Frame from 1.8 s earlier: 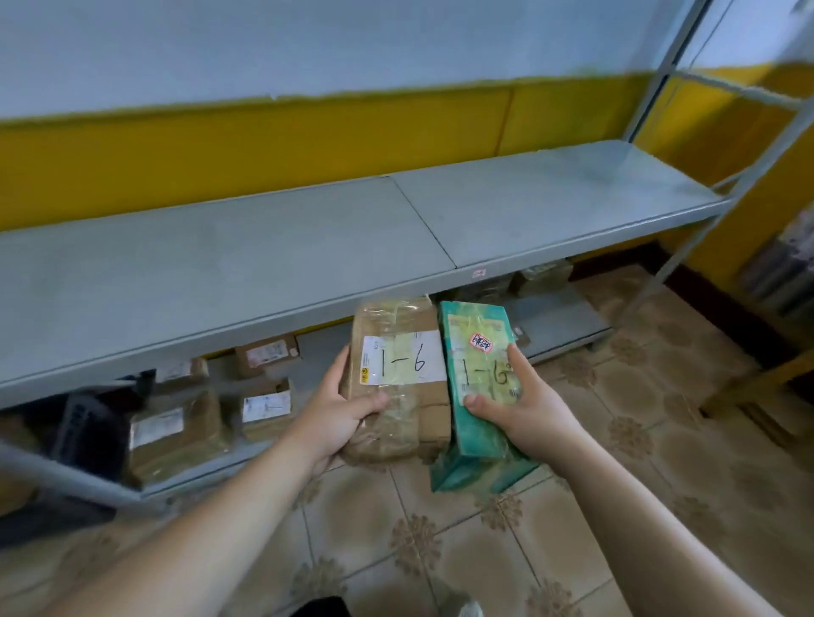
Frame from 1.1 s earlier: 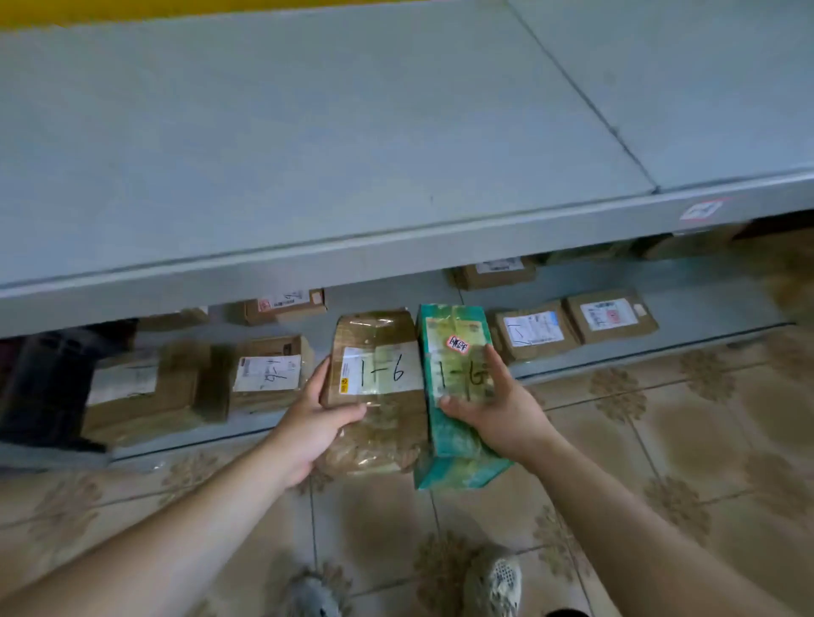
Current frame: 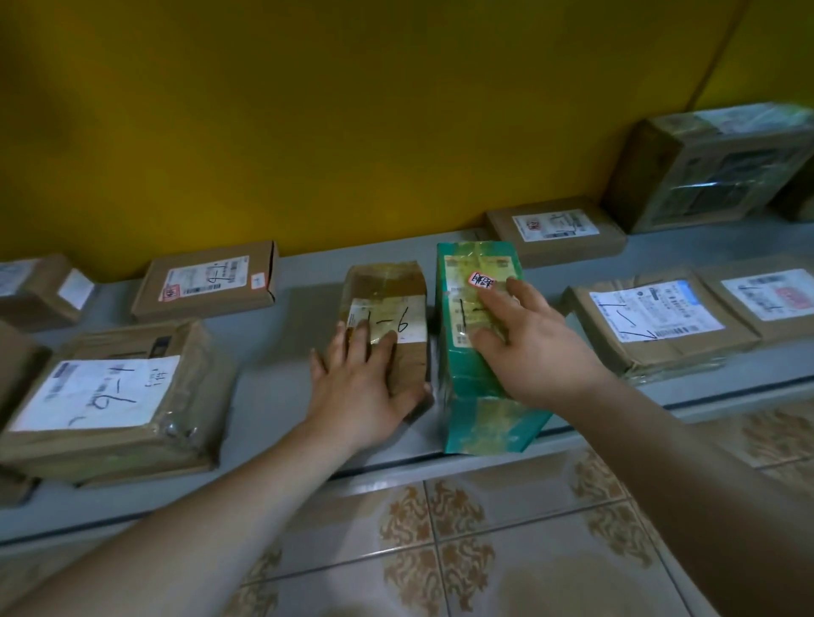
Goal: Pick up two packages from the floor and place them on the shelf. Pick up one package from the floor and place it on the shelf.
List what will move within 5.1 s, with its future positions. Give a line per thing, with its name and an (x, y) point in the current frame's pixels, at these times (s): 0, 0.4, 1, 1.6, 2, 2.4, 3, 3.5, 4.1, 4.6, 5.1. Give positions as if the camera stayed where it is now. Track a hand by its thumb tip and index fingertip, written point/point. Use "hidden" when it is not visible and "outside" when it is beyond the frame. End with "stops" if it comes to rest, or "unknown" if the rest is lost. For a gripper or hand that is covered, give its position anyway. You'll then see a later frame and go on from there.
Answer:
taped brown parcel marked 1-6: (384, 333) (403, 280) (397, 239) (393, 239) (393, 239) (393, 239) (393, 239) (393, 239) (393, 239) hidden hidden
green box marked 1-6: (490, 346) (494, 330) (489, 320) (486, 327) (395, 332) (399, 332) (411, 339) (408, 330) (398, 355) (398, 355) hidden
left hand: (427, 383)/(393, 327) (391, 324)/(401, 279) (342, 264)/(380, 227) (325, 311)/(312, 269) (240, 350)/(226, 299) (219, 357)/(211, 304) (265, 338)/(274, 304) (269, 351)/(258, 298) unknown
right hand: (472, 321)/(475, 274) (443, 321)/(486, 270) (434, 317)/(473, 268) (435, 311)/(477, 266) (353, 339)/(394, 286) (322, 332)/(363, 278) (328, 332)/(372, 269) (346, 309)/(386, 261) unknown

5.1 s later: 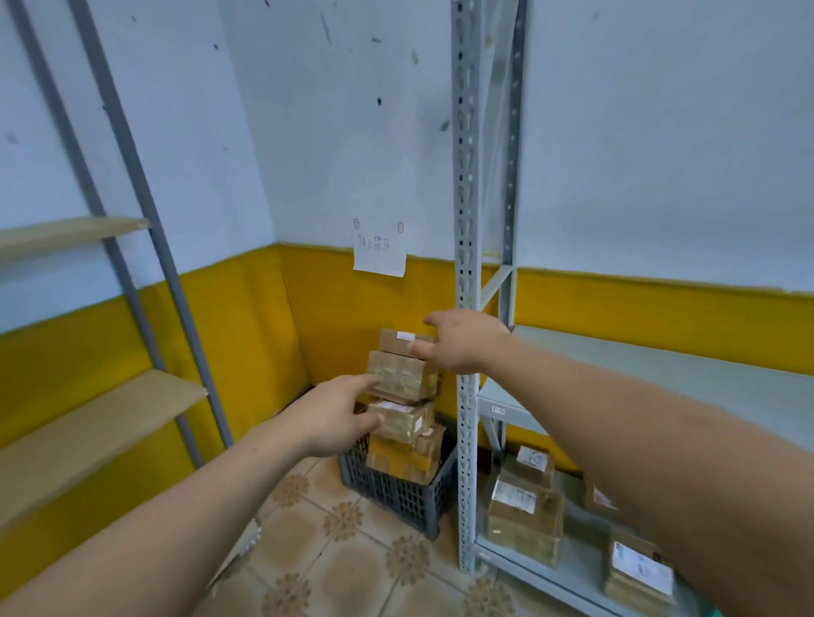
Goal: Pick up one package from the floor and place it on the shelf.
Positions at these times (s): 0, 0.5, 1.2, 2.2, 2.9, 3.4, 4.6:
cardboard box marked 1-4: (403, 342) (403, 342) (403, 342) (406, 337) (377, 296) (332, 268) (370, 305)
left hand: (387, 413)/(379, 370) (330, 349)/(328, 327) (354, 323)/(357, 316) (390, 326)/(381, 324) (354, 298)/(348, 286) (315, 279)/(303, 252) (339, 317)/(342, 292)
right hand: (403, 342)/(423, 314) (358, 303)/(376, 293) (396, 297)/(413, 296) (423, 332)/(440, 330) (395, 295)/(417, 289) (356, 266)/(375, 249) (403, 300)/(426, 284)

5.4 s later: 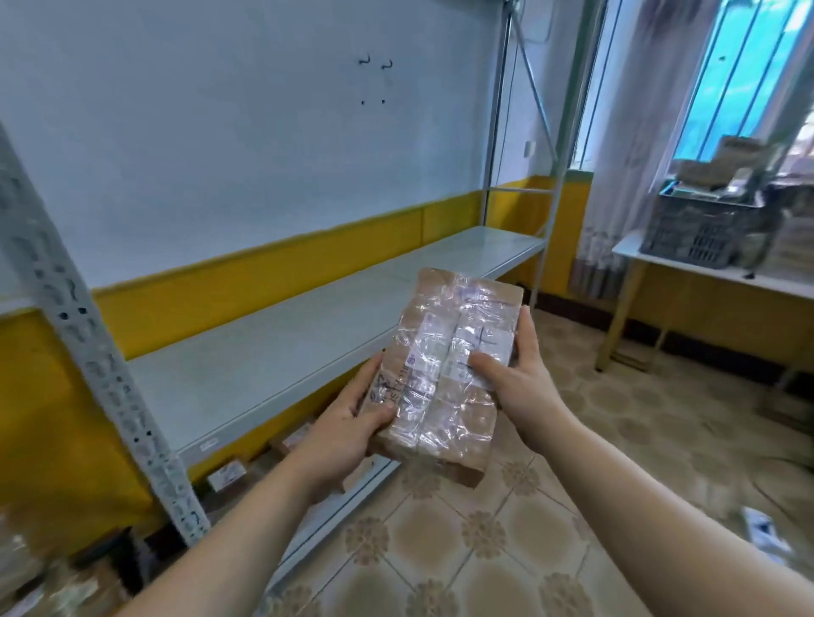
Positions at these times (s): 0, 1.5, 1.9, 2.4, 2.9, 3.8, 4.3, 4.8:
cardboard box marked 1-4: (445, 373) (258, 360) (243, 359) (198, 350) (180, 345) (188, 341) (198, 342) (198, 342)
left hand: (391, 397)/(386, 348) (243, 350)/(209, 344) (228, 395)/(199, 397) (233, 393)/(199, 390) (234, 393)/(198, 392) (234, 391)/(199, 394) (224, 358)/(196, 356) (222, 399)/(181, 387)
right hand: (465, 354)/(511, 298) (287, 328)/(296, 316) (247, 345)/(234, 328) (196, 344)/(191, 327) (177, 341)/(175, 324) (204, 335)/(199, 314) (243, 307)/(240, 288) (204, 348)/(186, 325)

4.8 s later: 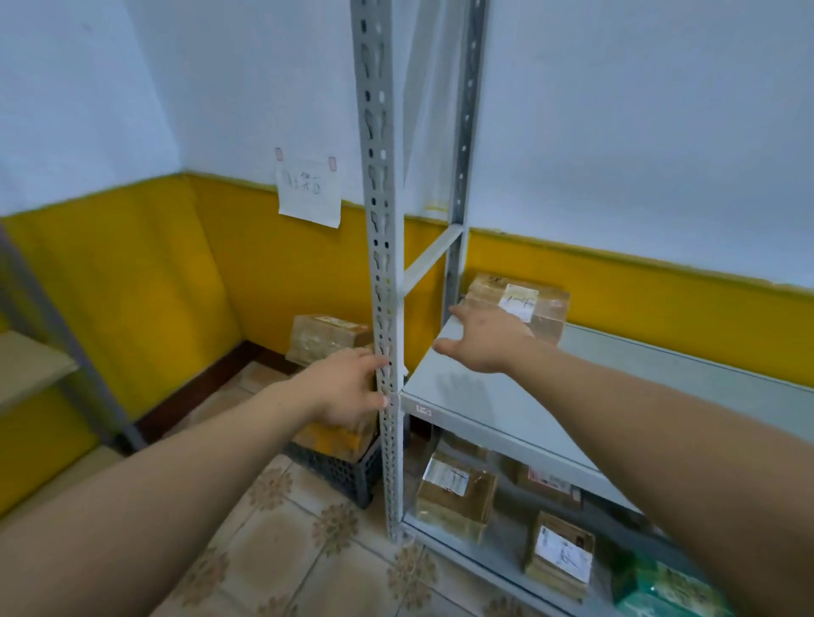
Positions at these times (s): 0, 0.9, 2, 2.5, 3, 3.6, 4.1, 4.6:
large cardboard box marked 1-5 with red stickers: (328, 341) (328, 341) (335, 344) (337, 342) (294, 284) (214, 232) (204, 250) (169, 291)
left hand: (391, 397)/(392, 355) (246, 341)/(251, 322) (309, 310)/(312, 308) (307, 320)/(310, 316) (249, 269)/(246, 254) (162, 226)/(146, 198) (139, 263)/(102, 224) (82, 318)/(43, 290)
right hand: (430, 338)/(452, 304) (302, 312)/(324, 302) (350, 314)/(363, 321) (350, 318)/(371, 317) (299, 273)/(330, 261) (206, 240)/(238, 212) (184, 246)/(236, 216) (147, 253)/(196, 203)

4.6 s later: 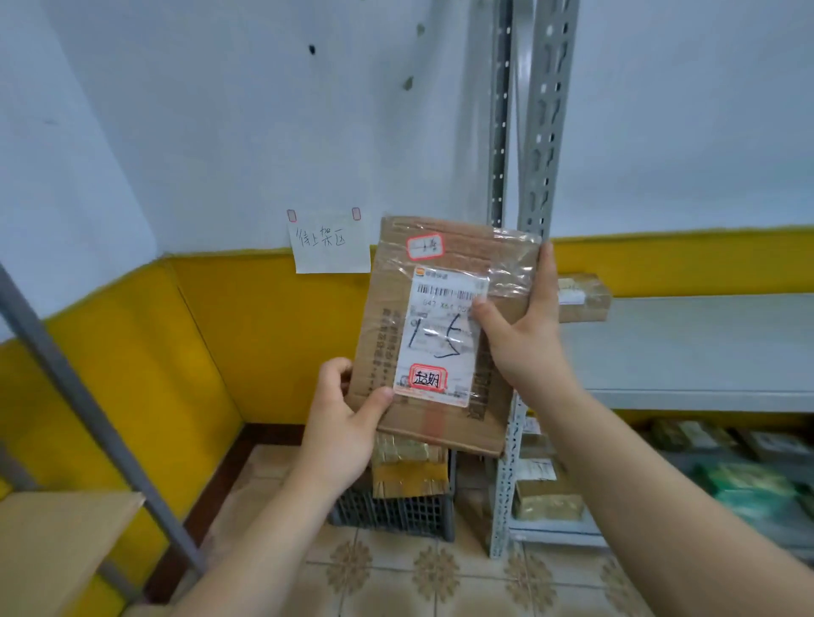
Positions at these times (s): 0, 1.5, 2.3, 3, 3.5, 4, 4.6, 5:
large cardboard box marked 1-5 with red stickers: (445, 335) outside outside outside outside outside outside outside
left hand: (386, 382)/(369, 360) outside outside outside outside outside outside outside
right hand: (469, 296)/(551, 235) outside outside outside outside outside outside outside

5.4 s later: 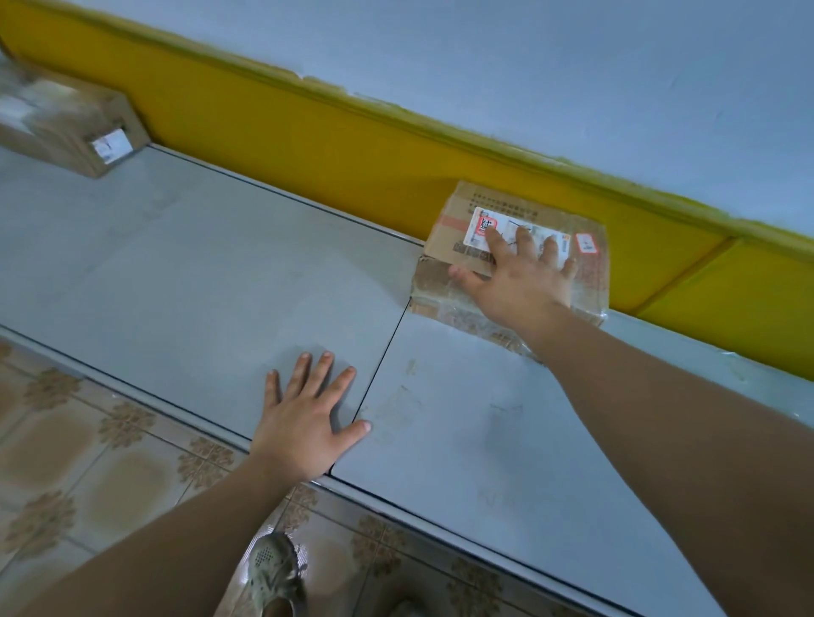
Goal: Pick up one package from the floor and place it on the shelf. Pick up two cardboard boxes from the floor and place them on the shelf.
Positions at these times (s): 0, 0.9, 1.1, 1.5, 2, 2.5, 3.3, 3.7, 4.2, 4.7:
large cardboard box marked 1-5 with red stickers: (513, 265) (497, 244) (497, 244) hidden hidden hidden hidden hidden hidden hidden
left hand: (366, 418)/(348, 360) (236, 395)/(243, 336) outside outside outside outside outside outside outside outside
right hand: (452, 263)/(493, 228) (304, 277)/(343, 239) (46, 244)/(110, 191) outside outside outside outside outside outside outside

